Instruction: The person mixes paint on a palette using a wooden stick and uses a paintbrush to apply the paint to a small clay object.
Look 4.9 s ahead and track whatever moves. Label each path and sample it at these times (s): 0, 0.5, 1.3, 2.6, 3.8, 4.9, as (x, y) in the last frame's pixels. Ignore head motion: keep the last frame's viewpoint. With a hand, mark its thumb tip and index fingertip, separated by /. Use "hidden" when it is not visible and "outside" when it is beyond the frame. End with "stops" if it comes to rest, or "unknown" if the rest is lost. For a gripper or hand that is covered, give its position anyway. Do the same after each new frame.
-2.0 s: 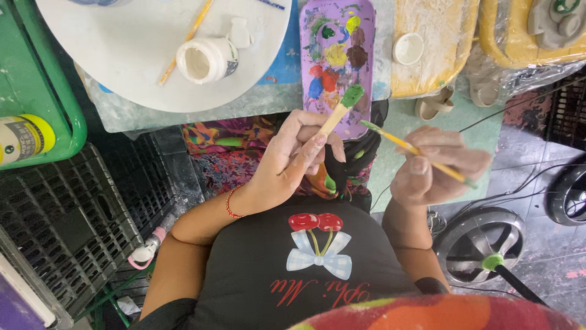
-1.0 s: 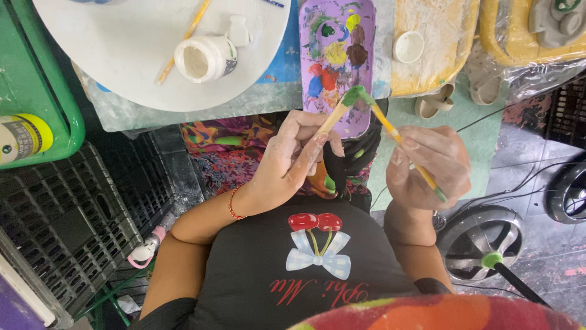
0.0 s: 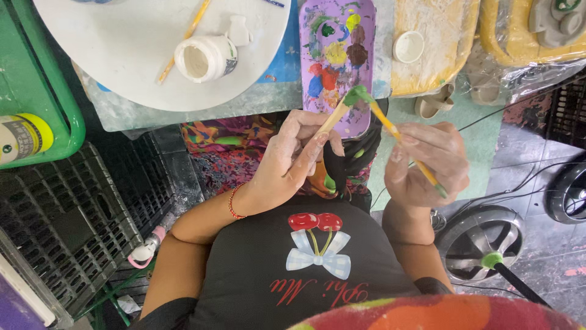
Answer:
wooden stick with green paint on its tip: (336, 116) (336, 116) (339, 122) (339, 126) (344, 130) (343, 135)
yellow paintbrush with green bristles: (403, 143) (405, 142) (395, 122) (422, 110) (412, 106) (404, 114)
left hand: (323, 139)/(329, 123) (322, 138)/(328, 124) (319, 142)/(330, 133) (318, 144)/(330, 141) (319, 150)/(337, 147) (320, 152)/(338, 151)
right hand: (396, 140)/(406, 141) (395, 140)/(399, 140) (404, 128)/(413, 118) (433, 116)/(442, 106) (425, 105)/(427, 101) (421, 112)/(417, 110)

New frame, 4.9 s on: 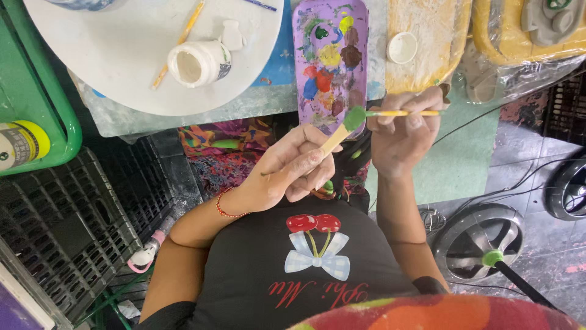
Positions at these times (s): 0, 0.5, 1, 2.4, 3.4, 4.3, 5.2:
wooden stick with green paint on its tip: (338, 137) (341, 143) (332, 137) (331, 136) (334, 148) (329, 140) (337, 139)
yellow paintbrush with green bristles: (399, 114) (396, 113) (408, 125) (406, 125) (389, 127) (390, 118) (402, 128)
right hand: (417, 111)/(413, 110) (412, 104)/(396, 114) (424, 124)/(417, 122) (418, 128)/(413, 125) (396, 128)/(402, 120) (401, 118)/(406, 109) (421, 123)/(413, 126)

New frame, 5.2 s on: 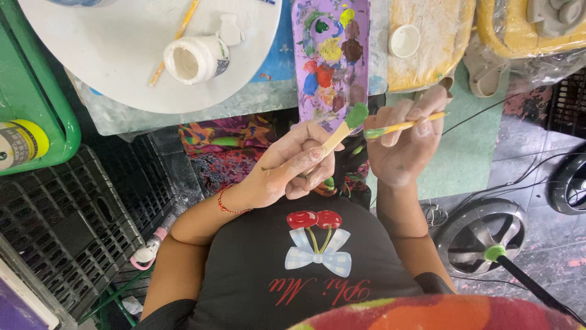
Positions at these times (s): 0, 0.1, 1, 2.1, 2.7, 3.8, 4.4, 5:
yellow paintbrush with green bristles: (405, 125) (399, 126) (405, 114) (411, 139) (390, 123) (386, 119) (392, 112) (411, 141)
left hand: (316, 150)/(337, 150) (316, 151)/(338, 153) (313, 156)/(332, 161) (314, 151)/(332, 149) (321, 155)/(338, 155) (318, 157)/(337, 153) (316, 158)/(335, 154) (317, 156)/(329, 149)
right hand: (424, 119)/(415, 122) (417, 119)/(409, 122) (426, 103)/(419, 104) (427, 139)/(433, 128) (404, 117)/(391, 114) (398, 117)/(396, 111) (410, 110)/(404, 109) (420, 143)/(431, 133)

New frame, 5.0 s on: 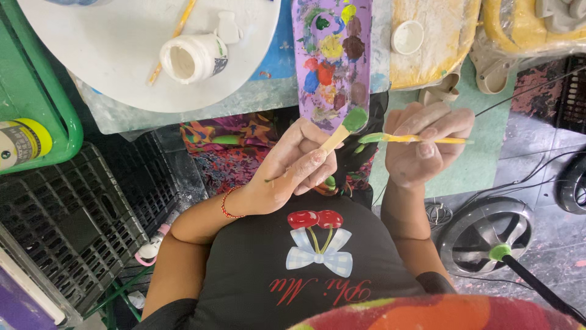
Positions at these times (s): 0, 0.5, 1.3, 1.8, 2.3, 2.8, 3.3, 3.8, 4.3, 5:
wooden stick with green paint on its tip: (337, 138) (335, 130) (343, 131) (347, 140) (339, 138) (340, 133) (340, 134) (343, 136) (316, 106) (263, 109)
yellow paintbrush with green bristles: (414, 139) (402, 151) (396, 129) (396, 121) (407, 107) (394, 116) (400, 115) (393, 101) (399, 126) (338, 150)
left hand: (317, 155)/(330, 148) (314, 148)/(323, 141) (321, 143)/(337, 146) (326, 153)/(340, 156) (318, 152)/(332, 152) (319, 148)/(332, 147) (318, 148)/(329, 147) (320, 149)/(326, 147) (318, 140)/(325, 130) (325, 152)/(288, 138)
right hand: (423, 142)/(434, 131) (399, 156)/(422, 150) (416, 116)/(400, 119) (412, 117)/(401, 113) (420, 101)/(410, 106) (415, 103)/(400, 111) (422, 109)/(408, 109) (418, 87)/(400, 100) (419, 129)/(411, 120) (328, 151)/(345, 164)

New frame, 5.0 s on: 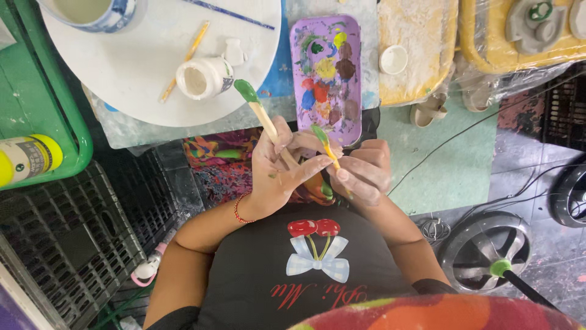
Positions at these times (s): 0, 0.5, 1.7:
wooden stick with green paint on its tip: (265, 121) (210, 146) (172, 133)
yellow paintbrush with green bristles: (332, 159) (289, 154) (239, 114)
thin blue paintbrush: (229, 13) (229, 13) outside
left hand: (321, 160)/(287, 148) (284, 161)/(244, 155) (237, 130)/(205, 137)
right hand: (323, 160)/(339, 171) (334, 114)/(350, 109) (346, 28)/(355, 28)

